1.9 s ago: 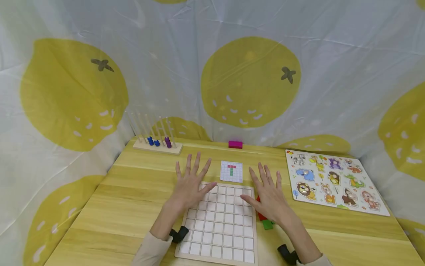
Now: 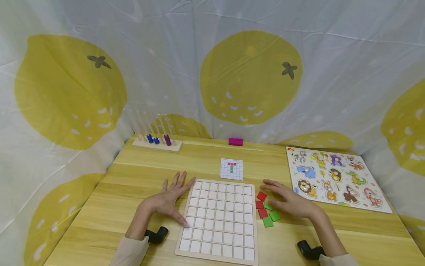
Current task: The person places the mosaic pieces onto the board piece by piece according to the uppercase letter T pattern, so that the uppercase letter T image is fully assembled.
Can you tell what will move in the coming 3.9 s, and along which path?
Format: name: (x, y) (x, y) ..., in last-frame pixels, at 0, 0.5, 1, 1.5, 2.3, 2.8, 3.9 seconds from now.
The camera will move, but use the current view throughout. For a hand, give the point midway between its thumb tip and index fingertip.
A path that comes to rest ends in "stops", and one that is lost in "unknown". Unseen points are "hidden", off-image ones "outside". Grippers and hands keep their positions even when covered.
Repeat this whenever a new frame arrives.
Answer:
red square tile: (262, 196) (262, 196) (262, 196) (262, 196) (262, 196) (266, 194) (231, 196)
right hand: (260, 195) (259, 195) (258, 195) (260, 195) (260, 197) (262, 195) (227, 198)

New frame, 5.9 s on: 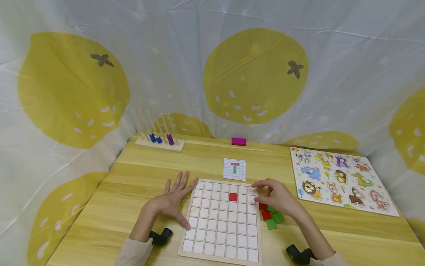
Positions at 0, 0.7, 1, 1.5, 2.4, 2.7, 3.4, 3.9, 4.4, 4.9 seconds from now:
red square tile: (263, 207) (263, 207) (263, 205) (263, 205) (264, 202) (264, 202) (253, 192) (235, 191) (227, 193) (224, 195)
right hand: (249, 195) (259, 205) (257, 206) (257, 206) (260, 204) (260, 204) (249, 194) (230, 193) (222, 195) (219, 196)

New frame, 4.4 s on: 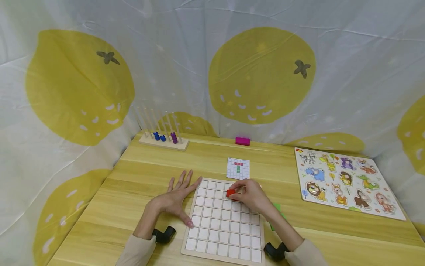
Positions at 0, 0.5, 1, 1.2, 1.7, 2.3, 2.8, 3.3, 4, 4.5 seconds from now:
right hand: (225, 195) (223, 196) (223, 197) (223, 197) (223, 197) (232, 193) (261, 205) (263, 215) (263, 217) (263, 213)

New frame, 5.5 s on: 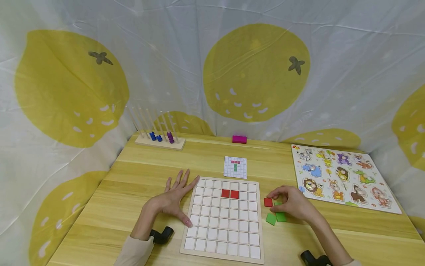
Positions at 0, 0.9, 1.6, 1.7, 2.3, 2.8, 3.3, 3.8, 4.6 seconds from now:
red square tile: (268, 202) (259, 191) (217, 192) stops
right hand: (265, 206) (256, 194) (214, 195) (213, 195) (213, 195) (216, 194) (261, 192) (278, 201) (276, 206)

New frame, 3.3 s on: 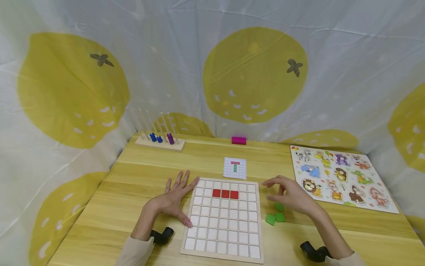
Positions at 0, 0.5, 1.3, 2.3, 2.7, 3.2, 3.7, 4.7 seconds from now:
green square tile: (279, 207) (279, 207) (279, 207) (271, 198) (245, 197) (228, 203) (225, 203) (224, 202)
right hand: (261, 192) (277, 201) (275, 206) (269, 201) (244, 200) (226, 206) (223, 207) (222, 206)

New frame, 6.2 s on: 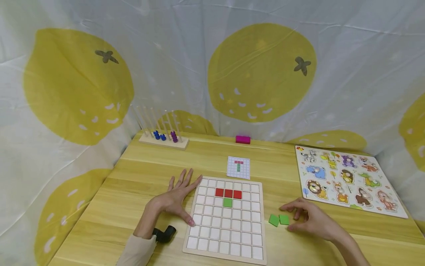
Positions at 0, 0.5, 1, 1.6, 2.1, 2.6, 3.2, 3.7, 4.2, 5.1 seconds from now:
green square tile: (284, 219) (284, 219) (284, 218) (284, 218) (275, 208) (234, 207) (227, 212) stops
right hand: (281, 220) (281, 221) (280, 221) (280, 221) (270, 211) (230, 211) (222, 217) (222, 216) (222, 217) (265, 211)

